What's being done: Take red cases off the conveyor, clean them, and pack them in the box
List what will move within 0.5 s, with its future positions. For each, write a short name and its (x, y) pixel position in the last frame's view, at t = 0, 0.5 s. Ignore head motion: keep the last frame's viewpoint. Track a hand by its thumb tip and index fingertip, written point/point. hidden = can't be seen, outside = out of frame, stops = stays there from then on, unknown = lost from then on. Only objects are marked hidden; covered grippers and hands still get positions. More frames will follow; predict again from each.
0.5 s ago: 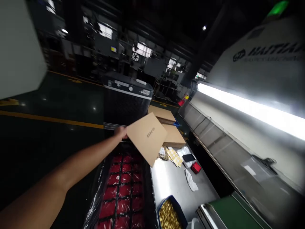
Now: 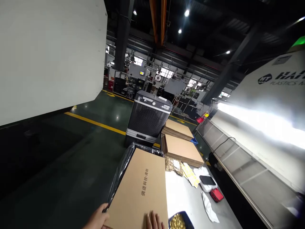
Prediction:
brown cardboard sheet: (142, 190) (138, 197)
left hand: (111, 215)/(109, 206) (130, 193)/(132, 187)

